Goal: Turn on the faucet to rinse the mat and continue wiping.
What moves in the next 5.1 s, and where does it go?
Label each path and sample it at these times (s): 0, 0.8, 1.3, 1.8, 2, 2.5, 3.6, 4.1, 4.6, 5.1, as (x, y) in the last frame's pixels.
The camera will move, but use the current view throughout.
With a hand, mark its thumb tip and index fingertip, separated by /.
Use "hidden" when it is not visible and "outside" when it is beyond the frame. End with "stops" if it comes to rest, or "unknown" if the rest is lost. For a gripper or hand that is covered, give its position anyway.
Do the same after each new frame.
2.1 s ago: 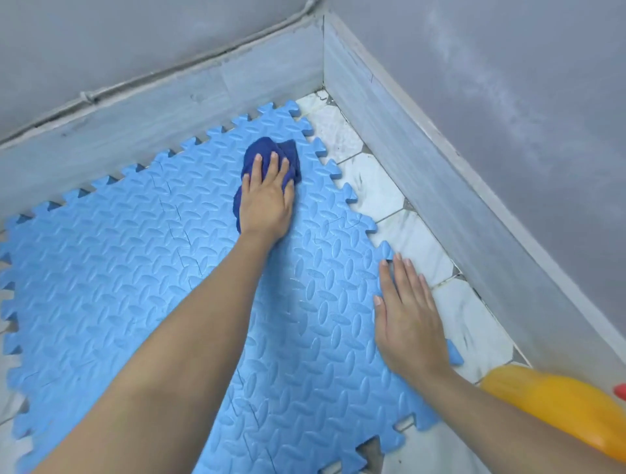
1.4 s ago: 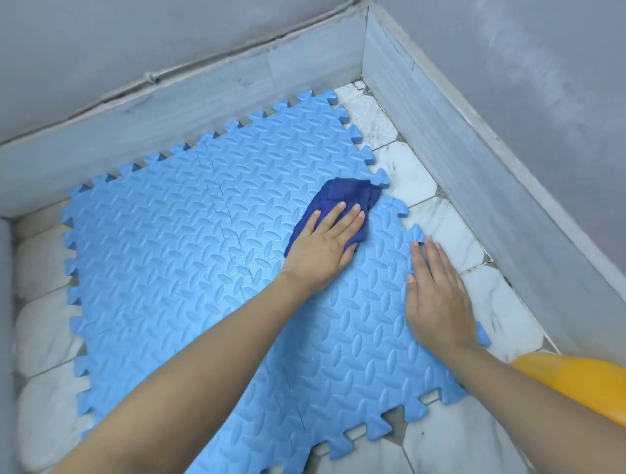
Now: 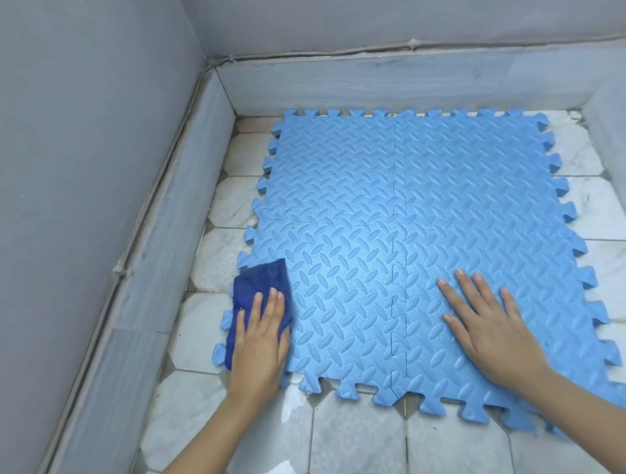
dark blue cloth: (260, 301) (461, 362) (512, 338) (553, 290) (534, 343) (558, 318) outside outside stops
left hand: (282, 328)/(278, 298) (464, 408)/(483, 375) (510, 385)/(530, 356) (558, 332)/(566, 308) (531, 392)/(547, 367) (556, 366)/(563, 337) outside (623, 448)/(609, 388) (563, 353)/(544, 300) (470, 279)/(451, 232)
right hand: (451, 315)/(448, 287) (588, 344)/(611, 316) (543, 386)/outside (543, 390)/outside (544, 391)/outside (568, 432)/outside outside outside (578, 408)/outside (499, 309)/(549, 277)

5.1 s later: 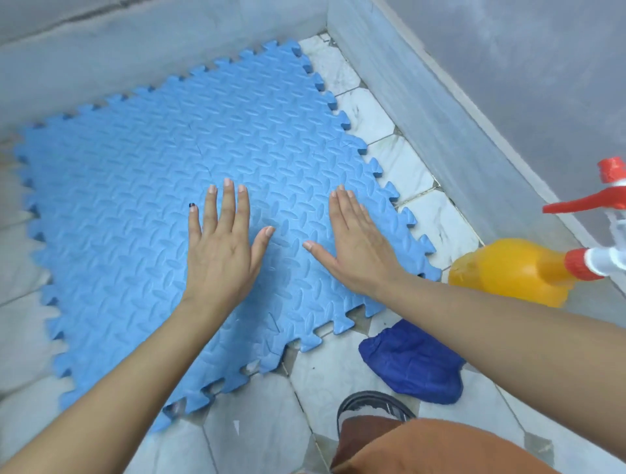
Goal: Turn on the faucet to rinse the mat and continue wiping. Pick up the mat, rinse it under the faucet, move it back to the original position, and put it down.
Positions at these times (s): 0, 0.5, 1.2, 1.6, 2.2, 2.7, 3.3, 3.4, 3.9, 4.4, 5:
blue foam puzzle mat: (210, 200) (210, 200) (176, 171) (79, 16) (89, 6) outside outside outside outside (95, 37) (117, 33)
left hand: (266, 229)/(237, 192) (115, 224)/(53, 201) outside outside outside outside outside outside outside outside outside
right hand: (307, 241)/(335, 192) (251, 152)/(268, 103) (293, 25)/(322, 49) outside outside unknown

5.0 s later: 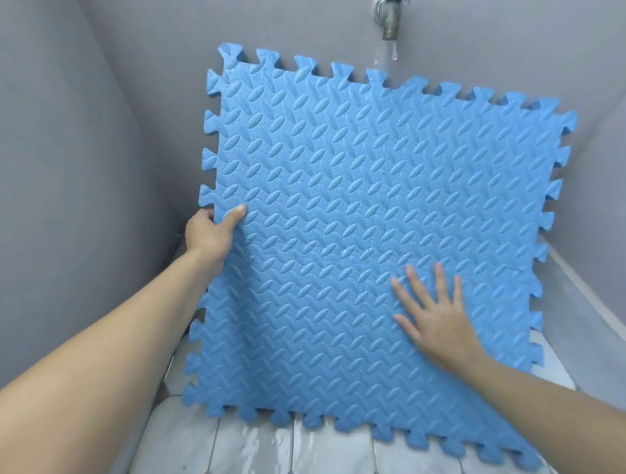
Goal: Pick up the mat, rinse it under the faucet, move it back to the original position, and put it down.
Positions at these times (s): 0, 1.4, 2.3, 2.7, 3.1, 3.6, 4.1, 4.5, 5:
blue foam puzzle mat: (372, 259) (340, 270) (349, 268) (362, 297) outside hidden hidden hidden hidden
left hand: (242, 202)/(231, 210) (212, 218)/(191, 230) (212, 220)/(184, 231) (220, 258)/(193, 264) outside unknown
right hand: (396, 311)/(395, 274) (434, 292)/(422, 258) (472, 149)/(529, 103) (550, 192)/(548, 221) outside unknown

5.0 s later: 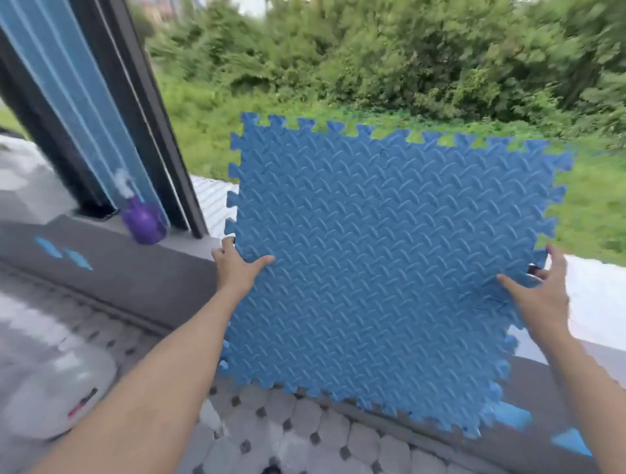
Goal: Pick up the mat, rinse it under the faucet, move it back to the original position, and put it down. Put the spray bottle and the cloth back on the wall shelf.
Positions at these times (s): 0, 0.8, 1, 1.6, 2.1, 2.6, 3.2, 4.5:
blue foam puzzle mat: (374, 276) (50, 329) (42, 358) (142, 430) (167, 435) (161, 432) (161, 432) hidden
left hand: (274, 253)/(234, 237) outside outside outside outside (138, 467)/(119, 470) (161, 411)/(151, 400) outside
right hand: (494, 276)/(544, 244) (149, 264)/(147, 226) (131, 288)/(123, 255) (181, 369)/(179, 349) (193, 380)/(192, 366) (192, 402)/(196, 385) (227, 382)/(240, 371) outside

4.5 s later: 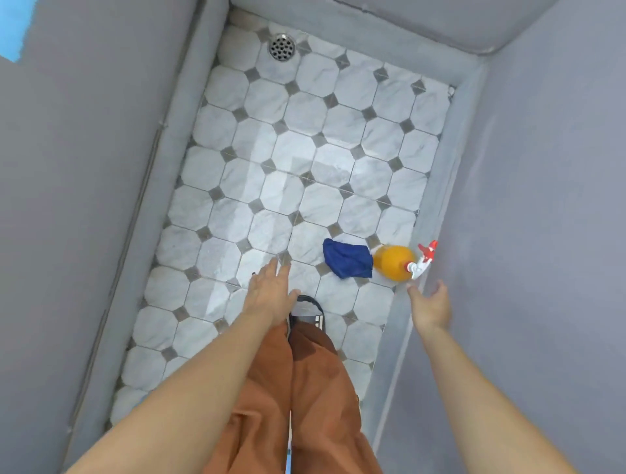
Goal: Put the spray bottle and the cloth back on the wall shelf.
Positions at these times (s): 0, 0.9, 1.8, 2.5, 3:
left hand: (297, 286)/(285, 257) (342, 265)/(338, 261) unknown
right hand: (409, 284)/(437, 283) (414, 253)/(408, 259) unknown

